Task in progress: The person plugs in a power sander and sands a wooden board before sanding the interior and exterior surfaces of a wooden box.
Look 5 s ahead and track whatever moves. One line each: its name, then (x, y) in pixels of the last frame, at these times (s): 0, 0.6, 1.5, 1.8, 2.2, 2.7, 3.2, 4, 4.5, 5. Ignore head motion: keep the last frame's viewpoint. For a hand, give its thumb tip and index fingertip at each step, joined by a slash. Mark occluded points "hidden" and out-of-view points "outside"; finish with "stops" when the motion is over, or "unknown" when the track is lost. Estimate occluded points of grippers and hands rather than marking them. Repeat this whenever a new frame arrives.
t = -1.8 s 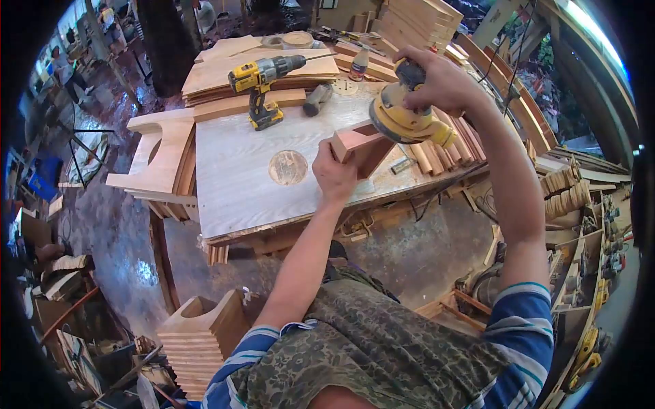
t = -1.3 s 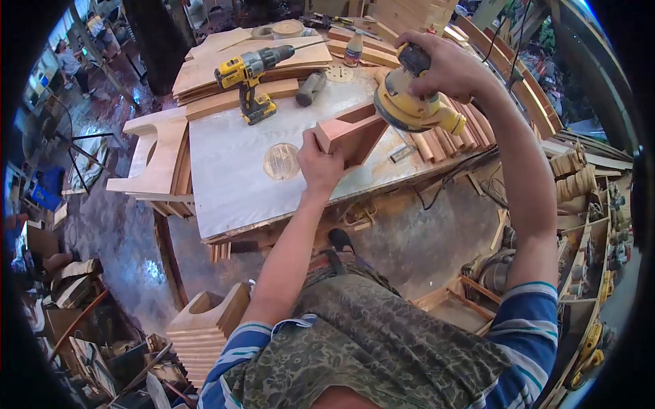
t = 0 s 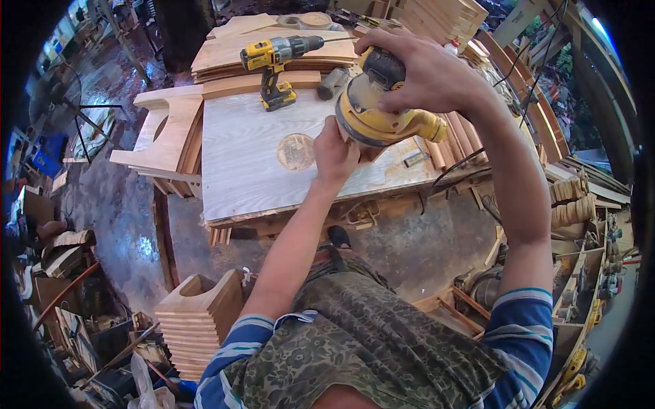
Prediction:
yellow orbital sander: (376, 103) (373, 100) (401, 93) (423, 99) (429, 96) (410, 94) (363, 110) (464, 101) (478, 123) (477, 126)
wooden box: (365, 150) (372, 149) (373, 140) (370, 137) (365, 132) (360, 131) (358, 158) (368, 135) (390, 123) (391, 123)
left hand: (356, 128)/(345, 122) (359, 137)/(347, 128) (355, 137)/(342, 130) (353, 135)/(340, 128) (347, 132)/(334, 127) (343, 136)/(330, 127) (344, 136)/(333, 129) (350, 141)/(329, 124) (384, 147)/(388, 109) (385, 136)/(400, 104)
right hand: (389, 100)/(366, 46) (385, 97)/(361, 48) (407, 87)/(395, 38) (430, 93)/(422, 46) (436, 91)/(427, 46) (419, 89)/(406, 42) (371, 106)/(347, 50) (473, 98)/(459, 61) (492, 131)/(482, 99) (490, 132)/(480, 104)

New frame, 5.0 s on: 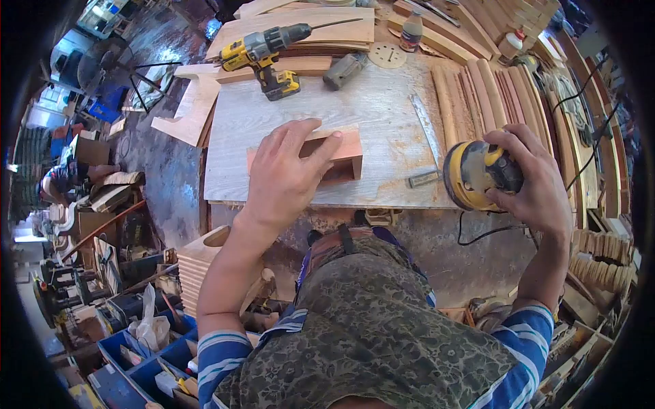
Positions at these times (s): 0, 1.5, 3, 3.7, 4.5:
yellow orbital sander: (479, 175) (377, 71) (378, 80) (336, 101) (299, 122)
wooden box: (327, 155) (349, 132) (346, 128) (334, 135) (330, 145)
left hand: (324, 169)/(339, 132) (352, 154)/(342, 114) (349, 153)/(339, 111) (345, 151)/(335, 112) (345, 154)/(339, 130)
right hand: (502, 189)/(493, 140) (379, 56)/outside (389, 72)/(375, 7) (340, 98)/(320, 28) (310, 117)/(278, 46)

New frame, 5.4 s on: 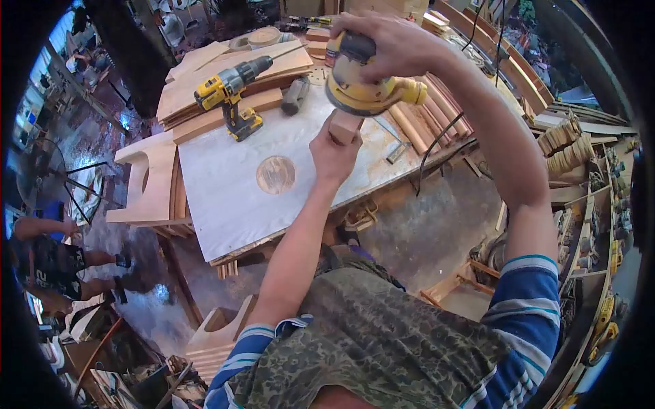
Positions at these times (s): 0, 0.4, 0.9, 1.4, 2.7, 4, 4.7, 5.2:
yellow orbital sander: (361, 81) (355, 89) (382, 62) (383, 67) (350, 78) (419, 53) (426, 55) (401, 82)
wooden box: (346, 125) (342, 134) (349, 116) (345, 118) (332, 123) (442, 101) (344, 126) (336, 135)
left hand: (357, 133)/(341, 118) (361, 135)/(347, 123) (357, 138)/(337, 115) (357, 136)/(340, 126) (340, 136)/(326, 127) (513, 201)/(500, 191) (347, 113)/(321, 101) (326, 170)/(312, 160)
right hand: (371, 76)/(338, 36) (360, 81)/(328, 41) (384, 50)/(363, 15) (387, 58)/(363, 20) (352, 70)/(326, 30) (423, 48)/(403, 21) (432, 51)/(411, 20) (410, 75)/(383, 38)

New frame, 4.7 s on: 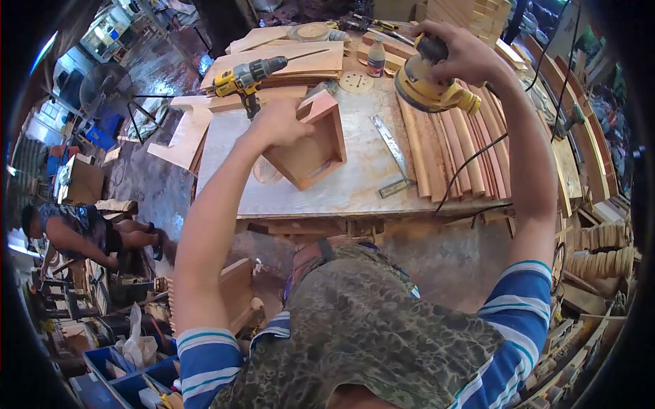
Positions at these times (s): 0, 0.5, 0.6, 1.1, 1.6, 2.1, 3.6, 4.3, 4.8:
yellow orbital sander: (428, 81) (366, 109) (338, 118) (280, 128) (286, 127) (278, 135) (271, 151) (283, 139) (273, 149)
wooden box: (307, 143) (321, 148) (317, 152) (310, 156) (313, 158) (306, 163) (304, 173) (308, 164) (305, 170)
left hand: (311, 131)/(298, 112) (303, 178)/(296, 165) (301, 176)/(295, 162) (297, 176)/(294, 162) (299, 177)/(297, 162) (297, 178)/(295, 164) (299, 177)/(298, 164) stops
right hand: (435, 76)/(416, 33) (375, 102)/(354, 54) (342, 110)/(320, 68) (279, 122)/(269, 88) (284, 122)/(273, 89) (277, 127)/(263, 96) (268, 145)/(261, 110) (280, 130)/(274, 94) (272, 143)/(265, 106)

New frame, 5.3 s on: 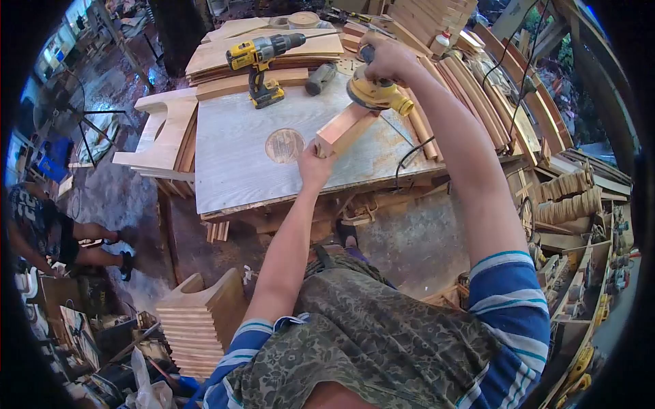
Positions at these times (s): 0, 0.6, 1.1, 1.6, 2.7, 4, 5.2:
yellow orbital sander: (374, 87) (393, 81) (389, 80) (383, 92) (346, 115) (341, 119) (370, 99)
wooden box: (346, 128) (349, 122) (348, 124) (344, 130) (331, 147) (335, 152) (350, 136)
right hand: (372, 75)/(367, 45) (392, 72)/(387, 40) (391, 70)/(379, 42) (384, 84)/(370, 52) (350, 108)/(330, 76) (348, 114)/(330, 78) (371, 90)/(361, 56)

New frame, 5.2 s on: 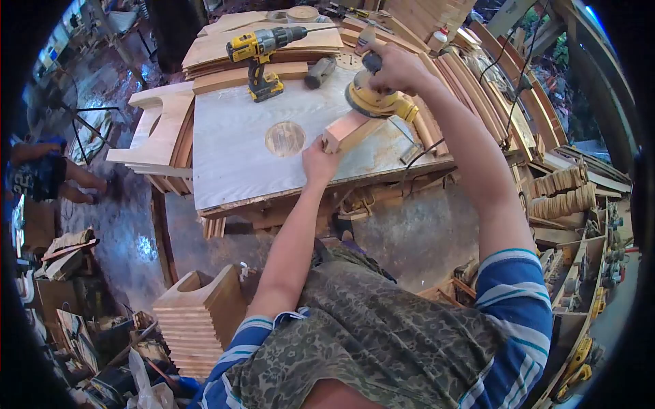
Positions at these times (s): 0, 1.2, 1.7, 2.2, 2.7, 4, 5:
yellow orbital sander: (374, 93) (398, 83) (392, 101) (374, 99) (367, 91) (344, 122) (408, 88)
wooden box: (352, 130) (355, 125) (349, 132) (346, 135) (351, 133) (340, 154) (358, 129)
right hand: (375, 84)/(365, 50) (399, 75)/(393, 44) (394, 92)/(383, 57) (378, 91)/(366, 59) (369, 82)/(357, 51) (353, 115)/(338, 79) (410, 80)/(402, 48)

